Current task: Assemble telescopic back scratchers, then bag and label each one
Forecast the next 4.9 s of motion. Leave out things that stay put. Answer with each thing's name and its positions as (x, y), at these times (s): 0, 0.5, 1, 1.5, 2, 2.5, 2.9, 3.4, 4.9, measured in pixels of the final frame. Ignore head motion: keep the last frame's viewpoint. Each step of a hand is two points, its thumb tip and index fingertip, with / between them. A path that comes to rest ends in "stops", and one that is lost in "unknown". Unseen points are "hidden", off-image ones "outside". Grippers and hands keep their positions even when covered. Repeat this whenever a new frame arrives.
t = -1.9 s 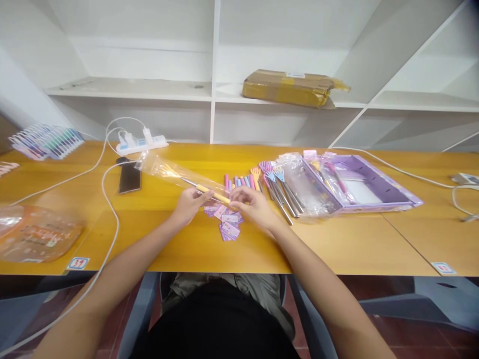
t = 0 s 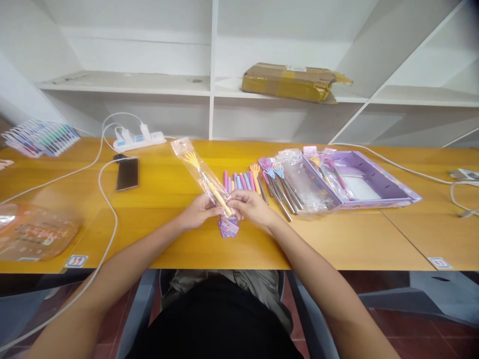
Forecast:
yellow back scratcher: (207, 182) (224, 221) (212, 258) (210, 263) (212, 271) (212, 271) (213, 271) (213, 272) (223, 273)
clear plastic sleeve bag: (204, 177) (225, 223) (215, 258) (213, 261) (215, 264) (214, 263) (215, 263) (215, 264) (225, 266)
purple label card: hidden hidden (228, 217) (227, 218) (226, 196) (223, 199) (221, 204) (218, 208) (224, 212)
left hand: (227, 210)/(227, 204) (225, 213)/(225, 220) (217, 195)/(213, 197) (215, 191)/(213, 201) (223, 198)/(219, 202) (220, 196)/(219, 201) (218, 196)/(219, 202) (220, 196)/(222, 201) (229, 216)/(230, 216)
right hand: (226, 203)/(230, 207) (225, 208)/(228, 208) (228, 228)/(236, 215) (230, 222)/(239, 220) (231, 198)/(237, 195) (228, 203)/(231, 199) (229, 204)/(226, 201) (228, 211)/(221, 213) (227, 209)/(228, 213)

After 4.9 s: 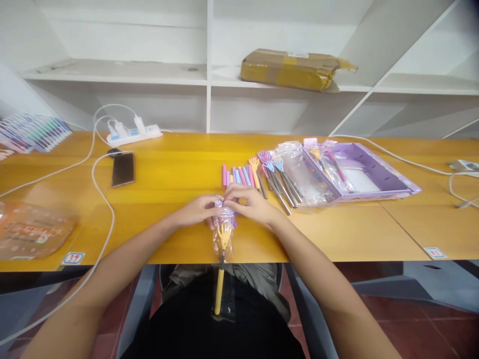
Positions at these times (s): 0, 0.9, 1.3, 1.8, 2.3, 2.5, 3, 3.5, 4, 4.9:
yellow back scratcher: (222, 268) (223, 268) (226, 208) (327, 125) (328, 161) (328, 169) (333, 168) (340, 168) stops
clear plastic sleeve bag: (223, 261) (226, 261) (221, 201) (329, 111) (326, 155) (325, 164) (330, 165) (338, 165) stops
purple label card: (222, 207) (225, 208) (193, 167) (335, 60) (316, 130) (312, 144) (317, 142) (326, 139) stops
pink handle grip: (224, 176) (224, 176) (224, 176) (224, 176) (224, 176) (224, 176) (224, 176) (210, 174) (212, 174) (211, 184)
telescopic rod with pink claw: hidden hidden hidden hidden hidden hidden hidden (277, 191) (280, 186) (264, 172)
left hand: (227, 211)/(228, 211) (228, 230)/(234, 213) (207, 178)/(199, 173) (205, 179)/(205, 177) (212, 185)/(213, 187) (215, 191)/(216, 192) (209, 186)/(213, 179) (208, 181)/(209, 176) (209, 179)/(211, 175) (204, 188)/(206, 191)
right hand: (225, 205)/(226, 209) (230, 216)/(217, 197) (229, 218)/(224, 211) (318, 144)/(329, 121) unknown

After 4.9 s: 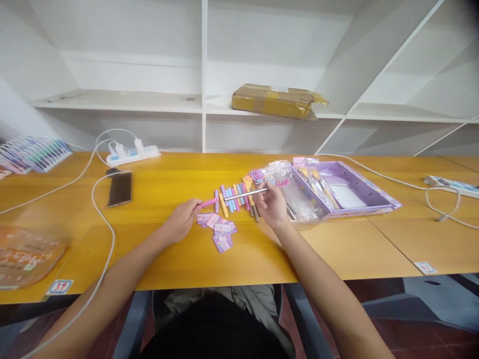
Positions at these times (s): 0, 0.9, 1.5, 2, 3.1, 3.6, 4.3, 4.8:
pink handle grip: (207, 203) (208, 208) (210, 210) (206, 205) (203, 206) (192, 205) (188, 209) (191, 212)
telescopic rod with pink claw: (257, 191) (255, 196) (253, 198) (245, 193) (240, 197) (235, 196) (221, 205) (222, 207)
left hand: (201, 207)/(202, 210) (203, 211)/(204, 215) (205, 212)/(205, 219) (201, 207)/(203, 208) (199, 207)/(203, 210) (200, 206)/(195, 208) (199, 208)/(190, 210) (202, 211)/(195, 213)
right hand: (265, 181)/(260, 189) (263, 185)/(254, 195) (259, 189)/(248, 197) (268, 177)/(265, 186) (262, 188)/(253, 192) (251, 189)/(250, 199) (239, 199)/(242, 206) (236, 202)/(239, 209)

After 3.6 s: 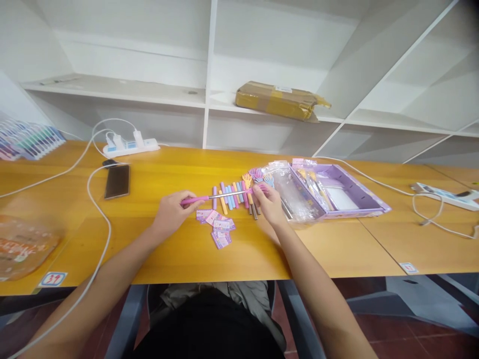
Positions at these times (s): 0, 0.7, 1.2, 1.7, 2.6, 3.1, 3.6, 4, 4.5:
pink handle grip: (195, 200) (191, 204) (194, 207) (198, 211) (199, 201) (191, 235) (136, 242) (156, 245) (211, 250)
telescopic rod with pink claw: (237, 193) (222, 202) (223, 204) (223, 209) (228, 198) (227, 236) (251, 246) (266, 248) (254, 238)
left hand: (202, 202)/(196, 204) (200, 204)/(191, 206) (203, 208)/(195, 209) (207, 212)/(199, 212) (205, 204)/(195, 206) (184, 232)/(183, 237) (140, 241)/(134, 245) (152, 245)/(148, 249) (205, 254)/(202, 260)
right hand: (254, 187)/(252, 197) (240, 197)/(242, 204) (237, 200)/(239, 207) (234, 203)/(235, 209) (235, 199)/(234, 201) (258, 238)/(252, 236) (350, 255)/(339, 242) (354, 257)/(350, 257) (289, 240)/(287, 230)

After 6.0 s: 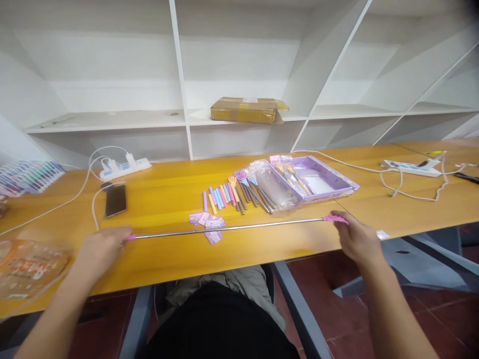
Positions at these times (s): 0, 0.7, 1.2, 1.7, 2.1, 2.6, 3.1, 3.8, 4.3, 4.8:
pink handle grip: (129, 237) (146, 250) (157, 243) (206, 247) (203, 249) (203, 249) (134, 254) (148, 252) (196, 214) (190, 204)
telescopic rod with pink claw: (239, 227) (249, 237) (241, 229) (225, 240) (224, 244) (220, 246) (237, 237) (236, 233) (214, 209) (204, 196)
left hand: (131, 234)/(132, 240) (147, 246)/(143, 252) (155, 241)/(155, 248) (200, 248)/(200, 253) (200, 247)/(200, 252) (201, 249)/(203, 253) (127, 251)/(132, 253) (142, 249)/(145, 255) (193, 215)/(193, 219) (190, 206)/(190, 210)
right hand: (326, 220)/(316, 215) (342, 231)/(338, 235) (318, 222)/(318, 221) (241, 237)/(239, 241) (235, 241)/(232, 231) (230, 247)/(223, 241) (326, 226)/(314, 220) (311, 221)/(307, 220) (228, 209)/(227, 209) (264, 183)/(275, 182)

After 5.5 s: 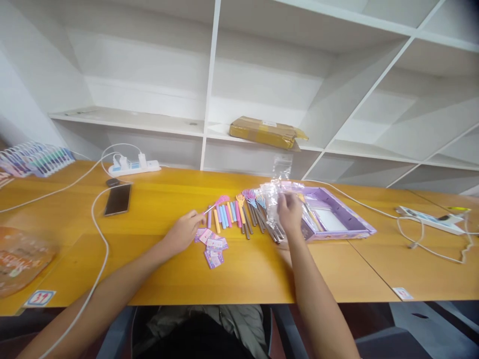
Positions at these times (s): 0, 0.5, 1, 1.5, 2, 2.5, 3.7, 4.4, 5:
pink handle grip: (200, 226) (204, 234) (228, 215) (233, 233) (232, 235) (235, 231) (215, 224) (207, 225) (203, 222)
telescopic rod with pink claw: (215, 205) (221, 215) (249, 200) (220, 211) (216, 218) (215, 219) (191, 211) (178, 208) (184, 199)
clear plastic sleeve bag: (278, 189) (206, 220) (204, 212) (168, 194) (171, 195) (179, 200) (170, 201) (180, 207) (192, 207)
left hand: (200, 219)/(206, 224) (217, 237)/(218, 239) (214, 228)/(213, 231) (186, 202)/(185, 205) (188, 202)/(186, 206) (201, 212)/(202, 212) (202, 214)/(203, 217) (213, 229)/(214, 232) (211, 224)/(210, 226)
right hand: (280, 194)/(278, 197) (225, 219)/(222, 226) (239, 205)/(235, 209) (227, 220)/(220, 224) (225, 224)/(219, 231) (224, 228)/(216, 217) (221, 230)/(219, 232) (217, 236)/(221, 227) (226, 226)/(223, 216)

